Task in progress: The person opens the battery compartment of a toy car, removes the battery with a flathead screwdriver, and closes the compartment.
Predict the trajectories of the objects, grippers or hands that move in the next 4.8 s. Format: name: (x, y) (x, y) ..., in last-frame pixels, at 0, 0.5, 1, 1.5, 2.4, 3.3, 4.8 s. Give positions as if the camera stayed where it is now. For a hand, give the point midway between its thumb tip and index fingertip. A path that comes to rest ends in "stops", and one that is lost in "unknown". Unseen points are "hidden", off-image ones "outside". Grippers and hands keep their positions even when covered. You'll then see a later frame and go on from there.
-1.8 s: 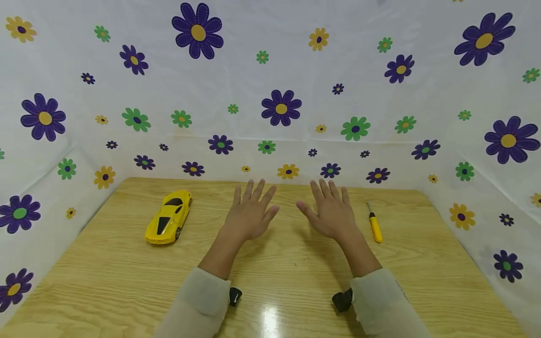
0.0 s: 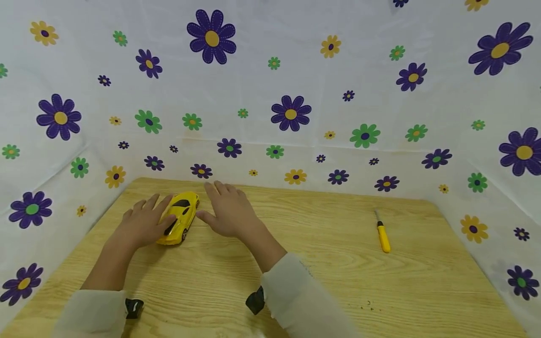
yellow toy car: (180, 218) (180, 218) (180, 218) (174, 217) (180, 218) (202, 218) (265, 222)
left hand: (179, 205) (172, 209) (168, 211) (168, 211) (177, 215) (197, 215) (259, 217)
right hand: (205, 197) (172, 204) (172, 212) (176, 217) (182, 220) (202, 220) (267, 223)

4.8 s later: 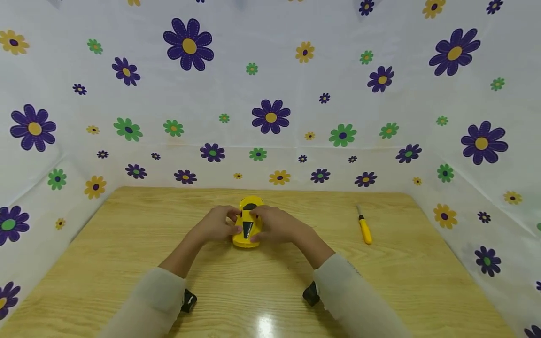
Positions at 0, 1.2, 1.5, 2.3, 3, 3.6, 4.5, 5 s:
yellow toy car: (249, 222) (294, 227) (295, 228) (297, 229) (298, 231) (295, 228) (292, 234) (291, 235)
left hand: (245, 219) (289, 228) (291, 228) (290, 212) (293, 217) (289, 216) (277, 232) (272, 240)
right hand: (253, 225) (298, 230) (300, 231) unknown

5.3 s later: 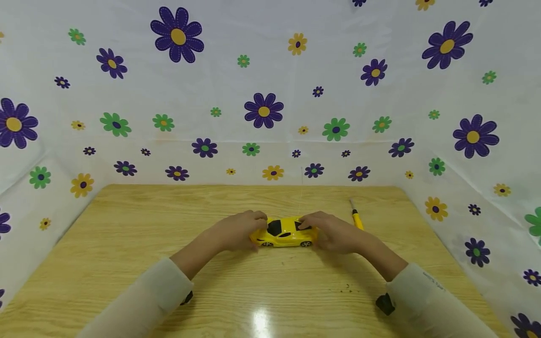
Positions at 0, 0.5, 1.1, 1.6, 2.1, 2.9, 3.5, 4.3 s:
left hand: (264, 239) (263, 239) (262, 240) (259, 237) (259, 233) (259, 229) stops

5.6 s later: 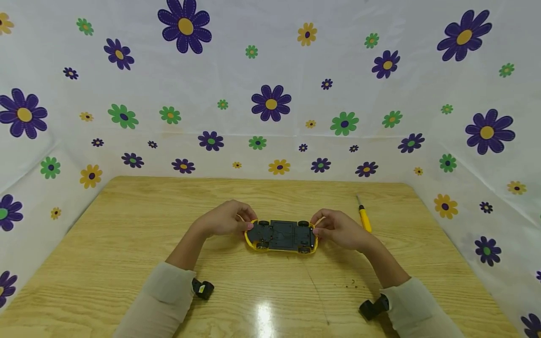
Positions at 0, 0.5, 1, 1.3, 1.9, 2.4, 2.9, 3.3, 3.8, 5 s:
left hand: (256, 222) (256, 222) (256, 221) (258, 218) (262, 223) (267, 234) (265, 234) (263, 230) (263, 224) (267, 230)
right hand: (314, 227) (312, 227) (311, 228) (314, 226) (305, 227) (299, 238) (299, 243) (297, 250) (293, 256) (288, 247)

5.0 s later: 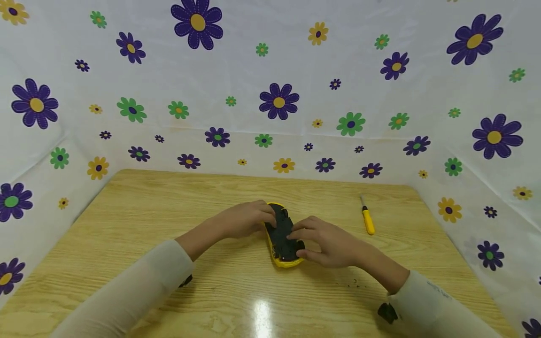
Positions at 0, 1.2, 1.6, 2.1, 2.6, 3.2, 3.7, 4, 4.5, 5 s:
left hand: (271, 228) (272, 223) (271, 216) (271, 220) stops
right hand: (292, 245) (286, 256) (287, 256) (286, 256) (286, 254) (294, 227) (290, 222) stops

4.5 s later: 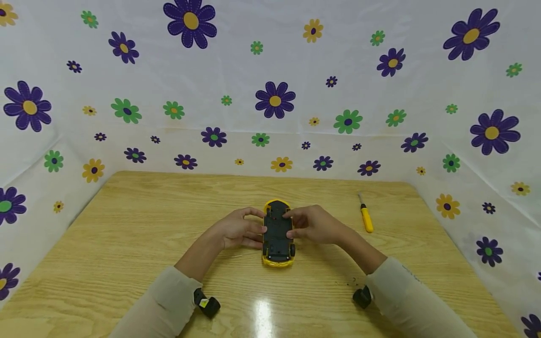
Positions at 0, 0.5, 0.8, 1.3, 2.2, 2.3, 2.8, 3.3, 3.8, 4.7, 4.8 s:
black battery cover: (277, 231) (279, 231) (278, 231) (279, 229) (279, 228) (279, 228) (279, 228) (279, 222) (288, 214) (307, 206) (308, 205)
right hand: (286, 224) (286, 225) (286, 226) (286, 225) (286, 224) (286, 223) (288, 216) (290, 212) (300, 203) (317, 197) (317, 196)

